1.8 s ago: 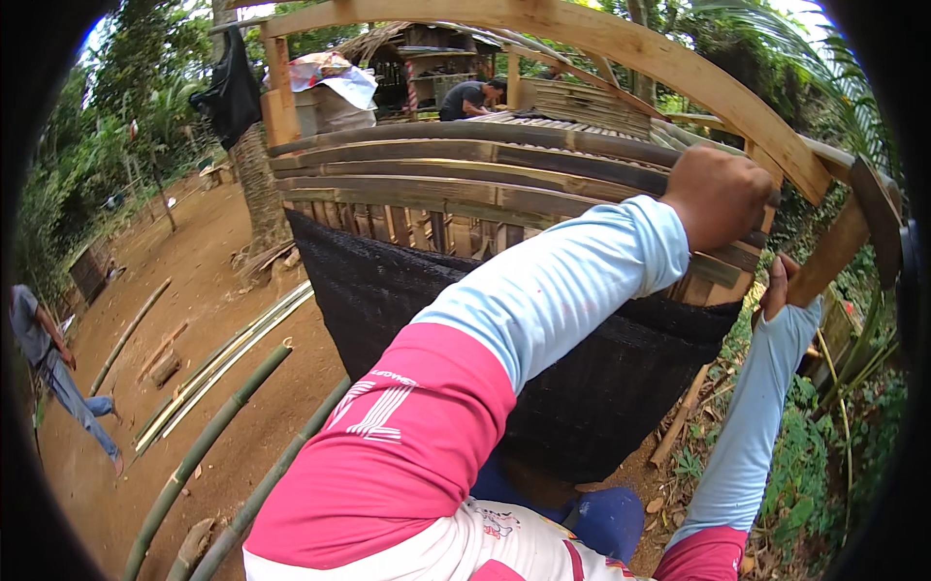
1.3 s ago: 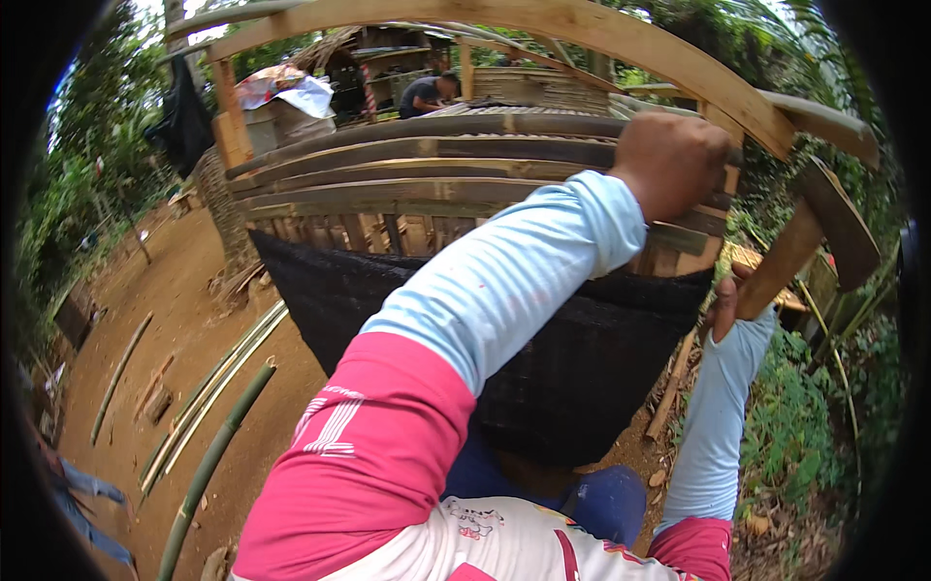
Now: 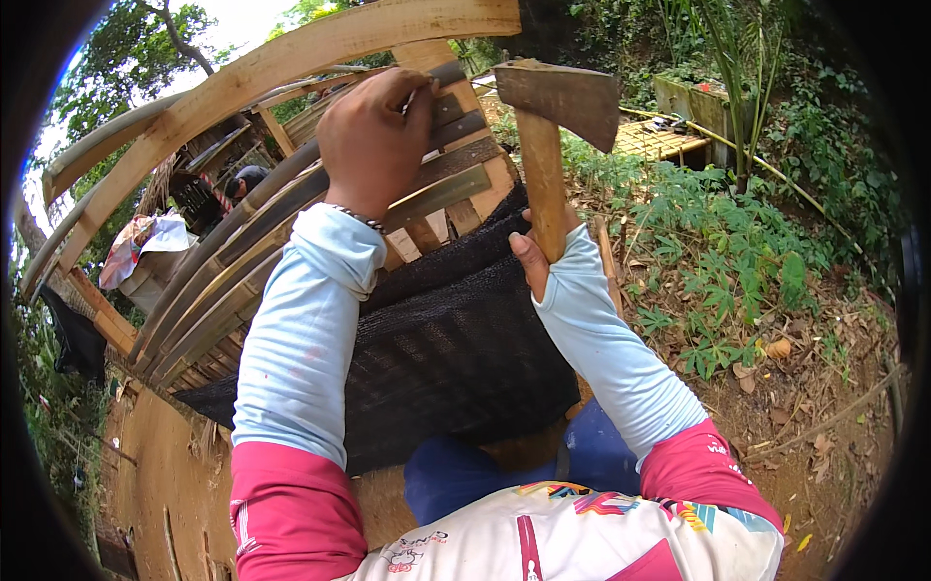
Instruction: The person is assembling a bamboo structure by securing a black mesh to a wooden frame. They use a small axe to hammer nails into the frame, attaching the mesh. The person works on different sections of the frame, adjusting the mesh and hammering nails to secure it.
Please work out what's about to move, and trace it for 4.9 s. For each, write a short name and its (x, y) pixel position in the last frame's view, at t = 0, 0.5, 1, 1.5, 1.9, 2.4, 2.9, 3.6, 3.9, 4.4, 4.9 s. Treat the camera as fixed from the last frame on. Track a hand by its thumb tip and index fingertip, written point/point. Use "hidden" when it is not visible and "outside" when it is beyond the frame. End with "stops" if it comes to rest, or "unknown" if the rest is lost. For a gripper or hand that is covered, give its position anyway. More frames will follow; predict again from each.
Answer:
small axe with wooden handle: (541, 138) (529, 135) (524, 133) (508, 123) (498, 112) (525, 105) (500, 108) (508, 111) stops
right hand: (511, 237)/(532, 218) (523, 247)/(539, 226) (520, 244)/(534, 231) (514, 225)/(525, 191) (519, 211)/(533, 162) (535, 211)/(547, 166) (542, 207)/(551, 161) (539, 210)/(544, 167) (542, 209)/(549, 166) (537, 212)/(542, 166) (528, 201)/(533, 159)

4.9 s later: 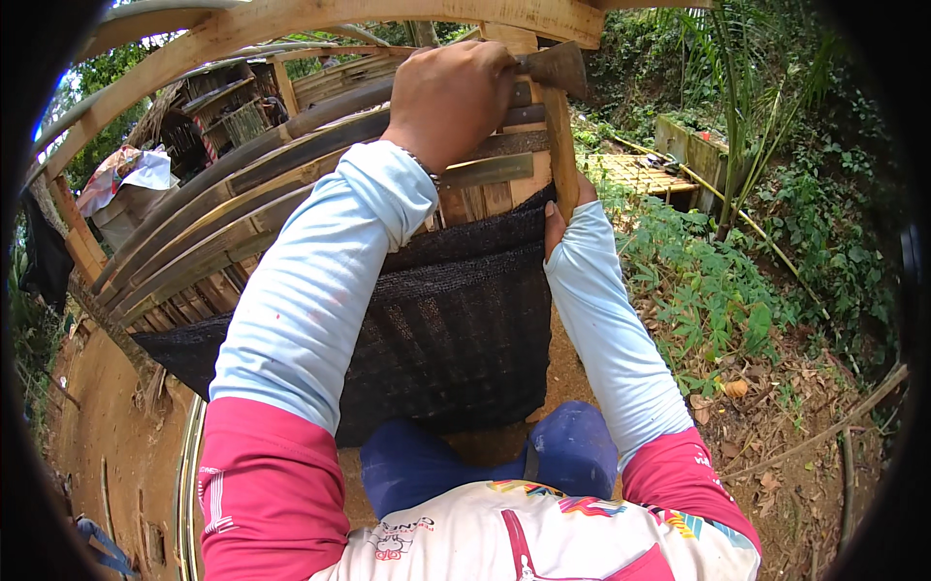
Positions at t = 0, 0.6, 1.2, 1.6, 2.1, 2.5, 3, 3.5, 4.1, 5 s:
small axe with wooden handle: (557, 109) (562, 113) (589, 107) (580, 107) (588, 105) (643, 121) (561, 102) (570, 98) (603, 222) (449, 443)
left hand: (510, 72)/(499, 66) (488, 72)/(467, 56) (495, 66)/(463, 61) (492, 63)/(461, 58) (487, 65)/(457, 63) (488, 64)/(460, 60) (499, 69)/(467, 62) (494, 69)/(462, 63) (496, 108)/(473, 100) (351, 455)/(373, 467)
right hand: (552, 201)/(566, 163) (552, 201)/(568, 168) (565, 196)/(588, 168) (557, 197)/(570, 170) (554, 199)/(573, 175) (569, 193)/(589, 170) (559, 194)/(573, 165) (564, 193)/(573, 164) (571, 284)/(585, 264) (486, 476)/(492, 460)

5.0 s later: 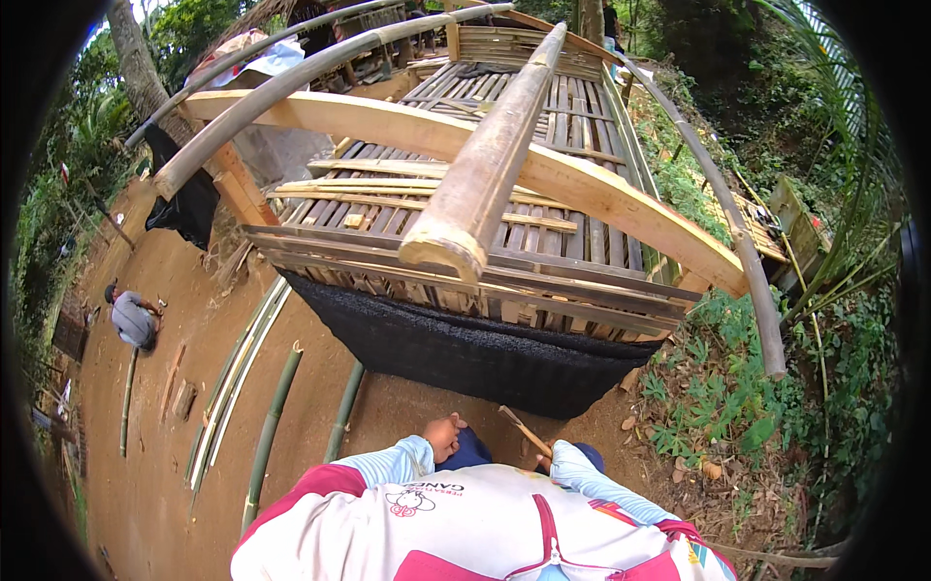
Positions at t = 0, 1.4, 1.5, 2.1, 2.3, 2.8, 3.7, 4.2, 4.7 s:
small axe with wooden handle: (527, 431) (440, 409) (431, 406) (364, 408) (347, 415) (346, 447) (344, 457) (356, 476) (318, 504)
long dark bamboo slat: hidden hidden hidden hidden hidden (435, 198) (422, 210) (370, 218) (391, 229)
left hand: (456, 414)/(468, 425) (344, 404)/(356, 415) (348, 406)/(360, 416) (380, 418)/(390, 414) (365, 398)/(387, 402) (341, 427)/(357, 433) (342, 434)/(350, 441) (349, 457)/(363, 465) (307, 485)/(323, 493)
right hand: (540, 461)/(546, 452) (481, 452)/(468, 433) (477, 453)/(463, 428) (429, 442)/(411, 411) (423, 442)/(398, 418) (400, 446)/(388, 413) (453, 250)/(459, 242) (480, 240)/(486, 233) (517, 252)/(523, 244)

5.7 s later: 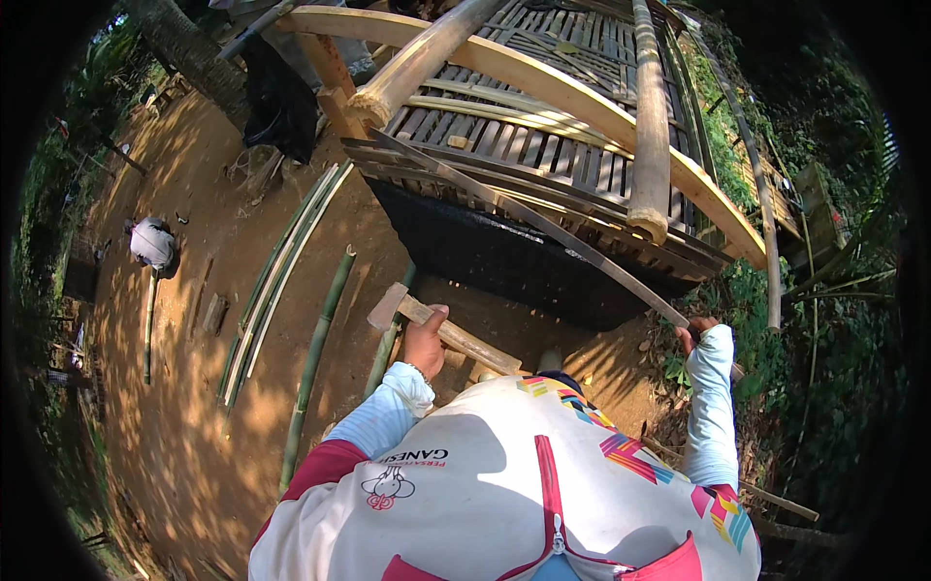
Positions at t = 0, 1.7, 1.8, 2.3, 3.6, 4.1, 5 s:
small axe with wooden handle: (433, 322) (414, 346) (414, 347) (411, 355) (421, 340) (427, 348) (435, 316)
long dark bamboo slat: (545, 225) (508, 169) (509, 167) (511, 167) (507, 162) (511, 167) (525, 176)
left hand: (442, 311)/(441, 309) (422, 336)/(424, 334) (423, 336)/(425, 334) (421, 343)/(425, 342) (429, 324)/(433, 330) (433, 332)/(436, 333) (440, 294)/(440, 302)
right hand: (681, 328)/(693, 322) (668, 231)/(671, 226) (671, 231)/(672, 225) (678, 226)/(678, 226) (684, 227)/(682, 221) (671, 227)/(676, 224) (665, 232)/(671, 227)

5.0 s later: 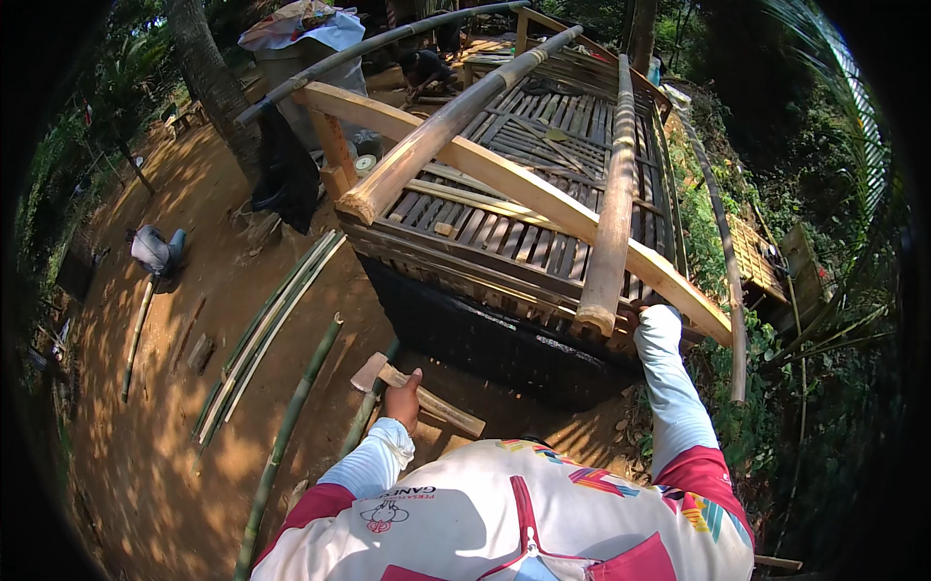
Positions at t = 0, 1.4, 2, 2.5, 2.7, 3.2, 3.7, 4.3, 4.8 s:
small axe with wooden handle: (410, 391) (433, 252) (461, 256) (466, 254) (470, 259) (528, 294) (519, 246) (540, 247) (584, 256)
long dark bamboo slat: (502, 266) (578, 289) (542, 284) (528, 281) (530, 281) (502, 263) (492, 261) (478, 257) (513, 268)
left hand: (416, 371)/(416, 378) (454, 241)/(446, 263) (480, 243)/(475, 260) (463, 223)/(476, 253) (460, 232)/(474, 257) (468, 245)/(474, 263) (473, 250)/(481, 263) (381, 354)/(393, 353) (316, 337)/(322, 337)
right hand: (634, 317)/(639, 312) (617, 315)/(625, 304) (476, 311)/(494, 292) (472, 309)/(484, 292) (468, 309)/(480, 296) (512, 322)/(516, 321) (514, 269)/(525, 261) (529, 274)/(544, 269) (567, 287)/(586, 282)

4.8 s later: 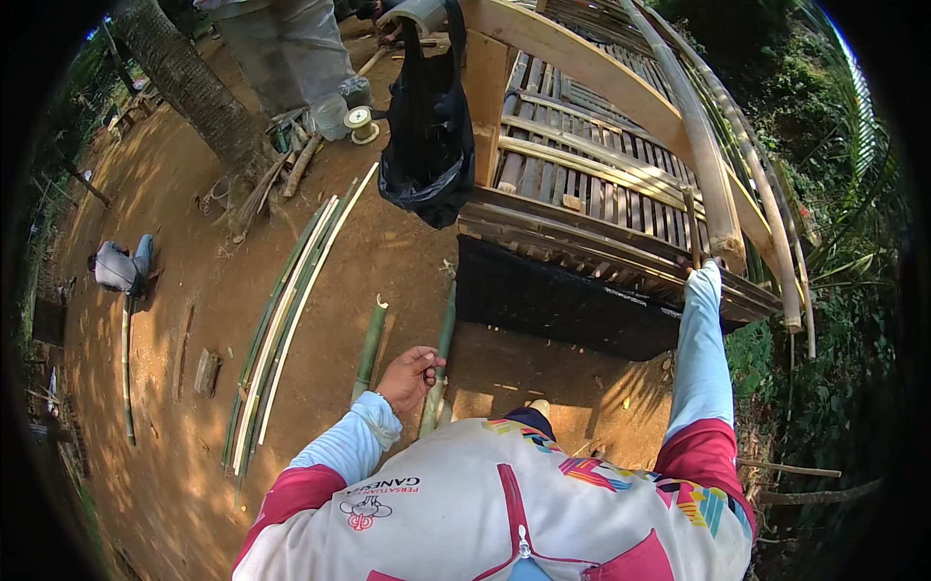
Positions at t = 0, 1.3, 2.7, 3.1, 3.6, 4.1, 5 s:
left hand: (432, 357)/(437, 353) (501, 261)/(507, 267) (472, 251)/(477, 258) (485, 265)/(491, 272) (463, 298)/(470, 298) (476, 289)/(479, 295) (475, 274)/(476, 278)
right hand: (680, 259)/(692, 253) (686, 264)/(683, 264) (690, 268)/(695, 269) (693, 266)/(698, 267) (699, 274)/(704, 275) (696, 262)/(701, 261) (689, 262)/(697, 259)

